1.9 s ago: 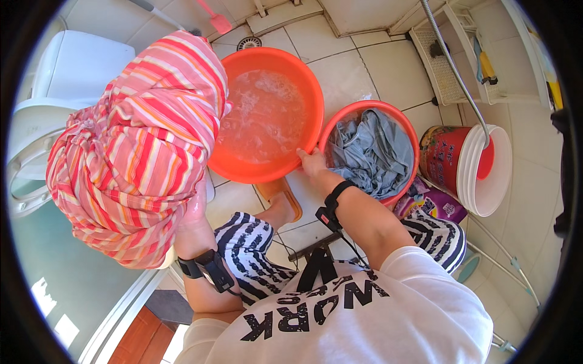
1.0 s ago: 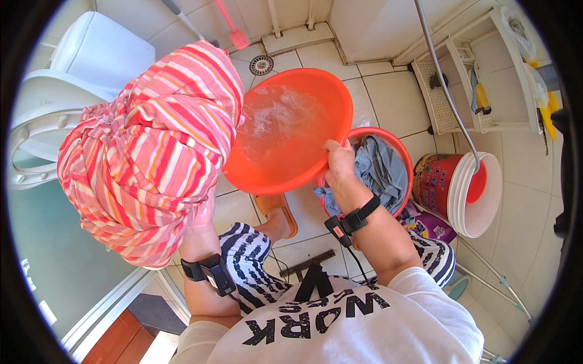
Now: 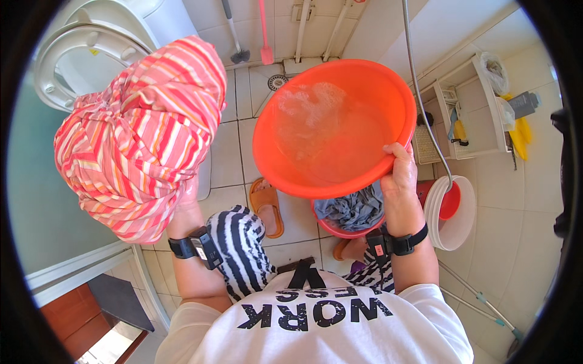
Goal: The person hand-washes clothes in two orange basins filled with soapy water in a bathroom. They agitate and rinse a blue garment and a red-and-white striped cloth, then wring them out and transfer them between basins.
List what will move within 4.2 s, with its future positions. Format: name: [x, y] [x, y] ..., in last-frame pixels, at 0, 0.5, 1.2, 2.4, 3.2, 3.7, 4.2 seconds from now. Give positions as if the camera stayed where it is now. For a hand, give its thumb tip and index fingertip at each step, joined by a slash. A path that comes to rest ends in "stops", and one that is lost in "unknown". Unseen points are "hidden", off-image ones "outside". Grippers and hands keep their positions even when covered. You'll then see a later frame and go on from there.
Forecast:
red-and-white striped cloth: [141, 141] [146, 148] [151, 153] [153, 155] [202, 108] [254, 86] [274, 91]
orange plastic basin: [333, 127] [345, 96] [327, 33] outside [308, 75] [277, 96] [271, 97]
left hand: [146, 157]/[159, 137] [138, 166]/[149, 145] [140, 186]/[149, 166] [139, 187]/[150, 166] [170, 132]/[187, 117] [224, 90]/[236, 88] [258, 82]/[254, 78]
right hand: [386, 146]/[394, 129] [409, 106]/[418, 91] [379, 7]/outside [374, 24]/[388, 15] [352, 85]/[356, 72] [318, 105]/[320, 94] [311, 126]/[316, 118]

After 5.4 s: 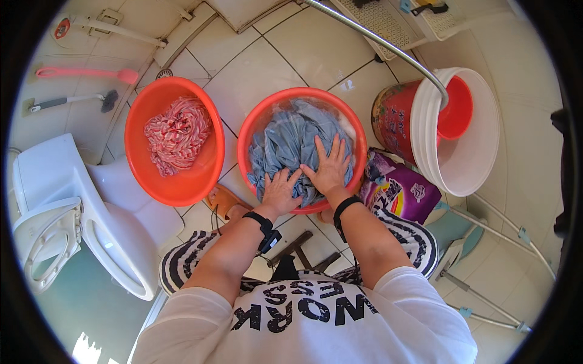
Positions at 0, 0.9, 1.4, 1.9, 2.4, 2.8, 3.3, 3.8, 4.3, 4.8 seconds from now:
blue garment: [296, 147] [302, 157] [304, 155] [302, 161] [309, 160] [306, 150] [312, 147] [309, 153] [300, 143] [302, 147]
left hand: [301, 202]/[299, 171] [288, 137]/[274, 119] [300, 195]/[291, 165] [293, 149]/[286, 132] [288, 177]/[278, 155] [298, 198]/[291, 178] [306, 153]/[301, 143] [299, 166]/[292, 147] [303, 177]/[297, 151] [295, 127]/[283, 114]
right hand: [303, 167]/[317, 137] [301, 184]/[293, 172] [304, 182]/[320, 151] [310, 140]/[316, 129] [306, 180]/[317, 158] [302, 177]/[319, 147] [321, 137]/[322, 126] [305, 185]/[315, 164] [307, 157]/[330, 141] [313, 140]/[316, 131]

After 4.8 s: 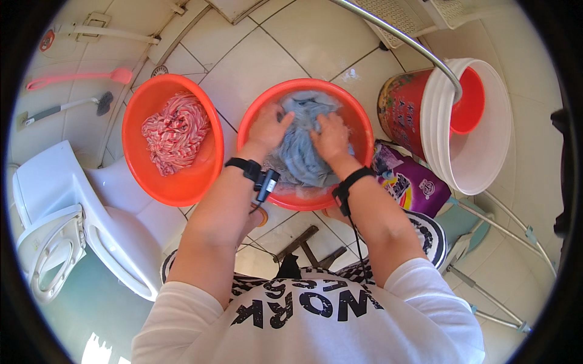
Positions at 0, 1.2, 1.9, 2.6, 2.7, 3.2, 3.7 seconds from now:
blue garment: [303, 141] [306, 145] [298, 146] [303, 141] [305, 141] [308, 154] [302, 148]
left hand: [295, 120]/[283, 107] [301, 131]/[295, 122] [302, 200]/[295, 168] [292, 118]/[276, 99] [290, 120]/[272, 113] [309, 192]/[308, 178] [308, 165]/[303, 149]
right hand: [315, 133]/[317, 124] [318, 128]/[323, 121] [304, 190]/[325, 156] [305, 134]/[312, 123] [296, 153]/[298, 139] [313, 170]/[344, 145] [312, 142]/[331, 119]

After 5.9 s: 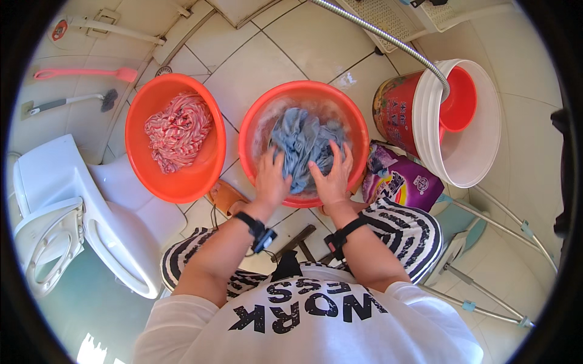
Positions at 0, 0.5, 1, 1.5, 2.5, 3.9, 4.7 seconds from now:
blue garment: [304, 144] [294, 144] [295, 142] [301, 142] [296, 148] [302, 136] [294, 133]
left hand: [291, 173]/[282, 148] [286, 166]/[279, 146] [276, 127]/[256, 119] [299, 191]/[298, 173] [291, 148]/[278, 126] [274, 122]/[270, 104] [285, 161]/[288, 145]
right hand: [303, 171]/[314, 151] [290, 141]/[305, 128] [287, 159]/[293, 140] [304, 164]/[328, 145] [299, 188]/[297, 168] [288, 156]/[289, 146] [297, 138]/[326, 111]

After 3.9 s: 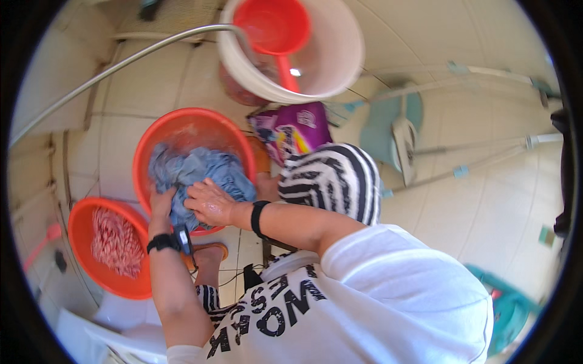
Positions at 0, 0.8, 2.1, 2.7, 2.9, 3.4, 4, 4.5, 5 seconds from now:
blue garment: [198, 179] [193, 181] [205, 181] [197, 195] [204, 188] [208, 182] [208, 185] [200, 195] [207, 187]
left hand: [173, 188]/[159, 176] [208, 207]/[200, 193] [223, 215]/[226, 204] [159, 188]/[155, 185] [197, 201]/[182, 194] [233, 203]/[204, 186] [196, 199]/[189, 200] [214, 229]/[211, 220] [223, 215]/[222, 204]
right hand: [198, 211]/[190, 205] [197, 183]/[197, 138] [208, 188]/[205, 151] [202, 194]/[191, 187] [219, 215]/[209, 205] [211, 191]/[205, 154] [195, 175]/[183, 161] [220, 182]/[234, 146] [210, 175]/[206, 137]

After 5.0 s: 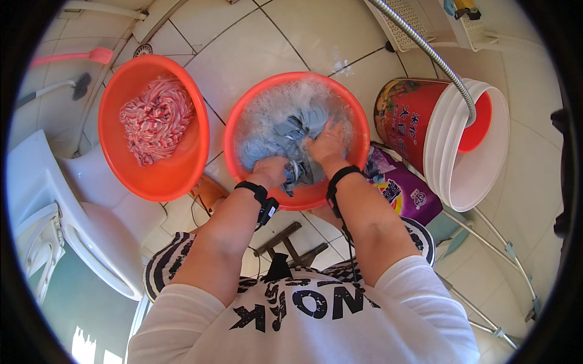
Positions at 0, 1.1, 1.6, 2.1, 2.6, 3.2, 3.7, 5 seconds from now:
blue garment: [291, 146] [299, 144] [302, 141] [296, 142] [302, 157] [340, 206] [373, 207] [353, 213]
left hand: [279, 176]/[285, 168] [287, 194]/[284, 176] [292, 159]/[283, 135] [283, 156]/[269, 143] [293, 182]/[288, 164] [325, 298]/[315, 290] [338, 310]/[334, 305] [341, 305]/[337, 303]
right hand: [304, 141]/[332, 114] [296, 182]/[318, 153] [302, 145]/[317, 135] [310, 143]/[345, 118] [328, 154]/[326, 146] [389, 182]/[378, 167] [423, 202]/[415, 185] [429, 194]/[418, 174]

